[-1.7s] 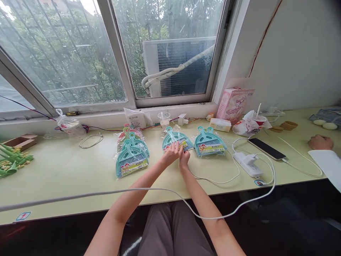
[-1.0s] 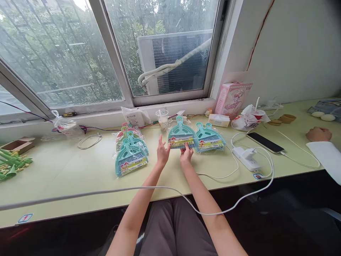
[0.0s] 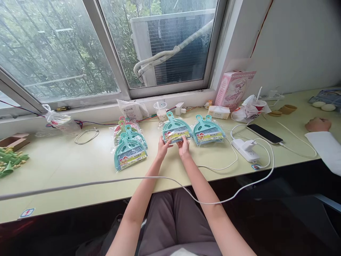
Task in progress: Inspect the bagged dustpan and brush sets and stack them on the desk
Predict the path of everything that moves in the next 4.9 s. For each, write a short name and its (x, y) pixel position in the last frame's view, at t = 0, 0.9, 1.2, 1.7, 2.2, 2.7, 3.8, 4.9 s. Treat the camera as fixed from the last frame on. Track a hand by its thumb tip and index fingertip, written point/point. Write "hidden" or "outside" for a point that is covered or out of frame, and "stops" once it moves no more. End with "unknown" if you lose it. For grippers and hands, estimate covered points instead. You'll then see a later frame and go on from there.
bagged teal dustpan and brush set: (176, 129) (172, 132) (171, 132) (173, 132) (173, 132) (174, 133) (173, 134) (175, 140)
left hand: (172, 138)/(168, 135) (166, 138)/(165, 134) (166, 138)/(164, 135) (168, 139)/(165, 134) (169, 139)/(167, 135) (171, 141)/(167, 136) (172, 142)/(168, 138) (169, 148)/(168, 147)
right hand: (182, 135)/(182, 135) (176, 137)/(179, 136) (176, 139)/(179, 135) (176, 138)/(181, 133) (178, 137)/(182, 131) (178, 138)/(182, 135) (178, 137)/(182, 134) (186, 137)/(186, 139)

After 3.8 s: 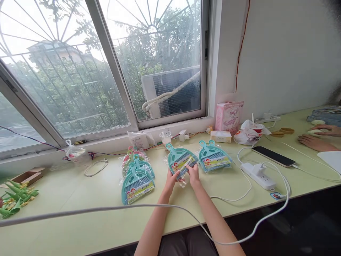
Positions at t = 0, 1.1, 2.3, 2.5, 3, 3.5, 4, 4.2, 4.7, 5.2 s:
bagged teal dustpan and brush set: (181, 161) (183, 166) (191, 160) (189, 158) (175, 173) (134, 185) (134, 167) (135, 162) (135, 156) (133, 178)
left hand: (180, 170)/(175, 165) (178, 176)/(176, 176) (186, 175)/(182, 161) (182, 167)/(179, 163) (167, 184)/(169, 182) (127, 199)/(122, 195) (128, 176)/(123, 171) (129, 173)/(124, 168) (131, 165)/(121, 165) (158, 174)/(159, 168)
right hand: (185, 164)/(189, 160) (194, 163)/(194, 166) (205, 161)/(202, 157) (202, 161)/(200, 156) (186, 185)/(184, 178) (148, 192)/(152, 178) (148, 173)/(149, 162) (148, 169)/(149, 158) (145, 165)/(148, 154) (158, 162)/(157, 156)

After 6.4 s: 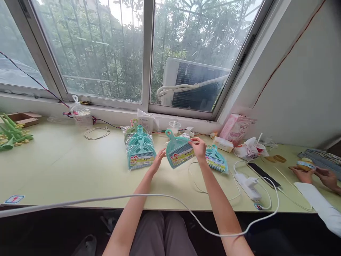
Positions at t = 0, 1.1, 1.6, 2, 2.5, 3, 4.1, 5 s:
teal dustpan: (178, 149) (164, 150) (161, 154) (174, 146) (173, 145) (163, 152) (166, 155) (178, 181)
small teal hand brush: (180, 149) (163, 151) (162, 154) (174, 148) (173, 147) (164, 153) (172, 153) (203, 181)
yellow printed label card: (183, 156) (168, 157) (171, 158) (179, 153) (178, 153) (187, 153) (193, 151) (193, 151)
clear plastic bag: (179, 150) (161, 150) (110, 160) (98, 164) stops
left hand: (165, 152)/(167, 149) (155, 150)/(154, 147) (106, 158)/(111, 148) (108, 159)/(103, 157) (135, 145)/(127, 139) (159, 156)/(156, 149) (161, 156)/(159, 150) (170, 167)/(171, 165)
right hand: (189, 139)/(190, 141) (170, 154)/(170, 154) (170, 155)/(169, 154) (178, 151)/(178, 153) (177, 152)/(176, 152) (192, 153)/(192, 152) (171, 155)/(170, 152) (207, 172)/(207, 171)

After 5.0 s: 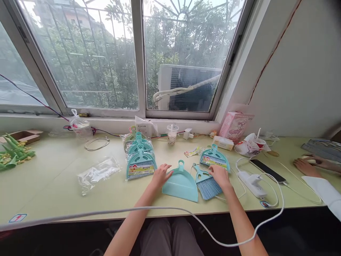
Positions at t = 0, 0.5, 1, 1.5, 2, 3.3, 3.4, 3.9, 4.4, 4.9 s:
teal dustpan: (181, 185) (167, 159) (172, 165) (172, 167) (170, 165) (153, 152) (154, 152) (148, 152) (152, 150) (155, 152)
small teal hand brush: (206, 183) (210, 185) (180, 170) (174, 169) (171, 167) (155, 153) (156, 154) (149, 153) (154, 151) (157, 153)
yellow printed label card: (192, 152) (192, 152) (192, 152) (192, 152) (192, 152) (168, 168) (165, 171) (167, 169) (174, 168) (177, 163)
left hand: (171, 171)/(172, 169) (157, 159)/(156, 154) (162, 159)/(166, 157) (167, 162)/(167, 158) (165, 160)/(166, 157) (153, 156)/(147, 152) (152, 155)/(146, 152) (147, 156)/(140, 155) (154, 157)/(145, 154) (158, 158)/(150, 155)
right hand: (209, 173)/(209, 172) (212, 175)/(213, 176) (188, 160)/(188, 161) (174, 157)/(174, 152) (169, 155)/(169, 156) (170, 171)/(168, 167) (171, 171)/(169, 171) (167, 171)/(168, 172) (177, 174)/(177, 167) (177, 163)/(175, 165)

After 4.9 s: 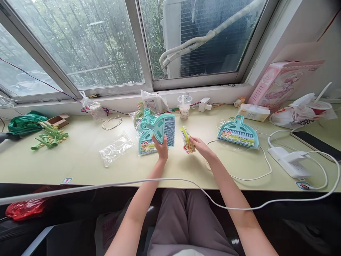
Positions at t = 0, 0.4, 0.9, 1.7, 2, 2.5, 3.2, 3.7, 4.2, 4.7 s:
teal dustpan: (163, 129) (175, 131) (177, 132) (181, 135) (184, 136) (187, 138) (185, 139) (182, 138) (187, 139) (179, 141)
small teal hand brush: (164, 129) (176, 131) (178, 132) (182, 135) (185, 136) (188, 138) (185, 139) (183, 138) (187, 139) (180, 141)
clear plastic bag: (116, 150) (116, 150) (116, 150) (116, 150) (116, 150) (106, 154) (106, 159) (124, 143) (149, 136) (150, 138)
left hand: (165, 135)/(157, 132) (174, 138)/(166, 133) (181, 141)/(169, 133) (182, 143)/(172, 134) (177, 145)/(165, 136) (119, 157)/(121, 150) (119, 159)/(120, 152) (126, 145)/(129, 134) (151, 140)/(155, 129) (149, 141)/(153, 133)
right hand: (187, 139)/(186, 141) (187, 137)/(185, 137) (185, 137)/(188, 135) (188, 137)/(187, 135) (190, 140)/(190, 136) (192, 141)/(193, 137) (190, 141)/(192, 138) (189, 141)/(190, 138) (191, 140)/(194, 138) (185, 141)/(187, 139)

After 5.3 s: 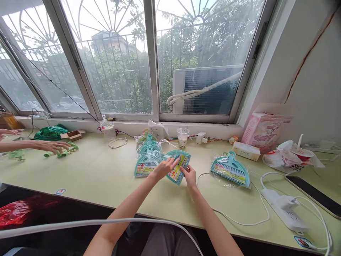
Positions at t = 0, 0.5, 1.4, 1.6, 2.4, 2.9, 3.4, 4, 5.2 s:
teal dustpan: (177, 165) (183, 157) (193, 153) (193, 152) (202, 153) (207, 154) (205, 155) (203, 154) (198, 157)
small teal hand brush: (177, 165) (184, 158) (194, 155) (194, 154) (203, 155) (207, 156) (205, 157) (203, 156) (198, 159)
yellow printed label card: (178, 168) (186, 163) (198, 160) (197, 159) (203, 159) (210, 163) (206, 162) (204, 160) (199, 164)
clear plastic bag: (159, 159) (180, 150) (193, 147) (193, 146) (200, 147) (207, 152) (205, 153) (204, 153) (198, 157)
left hand: (169, 164)/(179, 160) (177, 160)/(173, 156) (193, 164)/(199, 162) (196, 159)/(198, 151) (195, 158)/(200, 151) (198, 166)/(203, 166) (193, 166)/(196, 156) (198, 161)/(194, 158) (195, 169)/(192, 165)
right hand: (180, 166)/(181, 165) (188, 164)/(189, 164) (194, 163)/(196, 163) (195, 162)/(197, 162) (202, 162)/(204, 161) (209, 162)/(210, 163) (207, 163)/(209, 163) (205, 162)/(207, 162) (202, 165)/(203, 164)

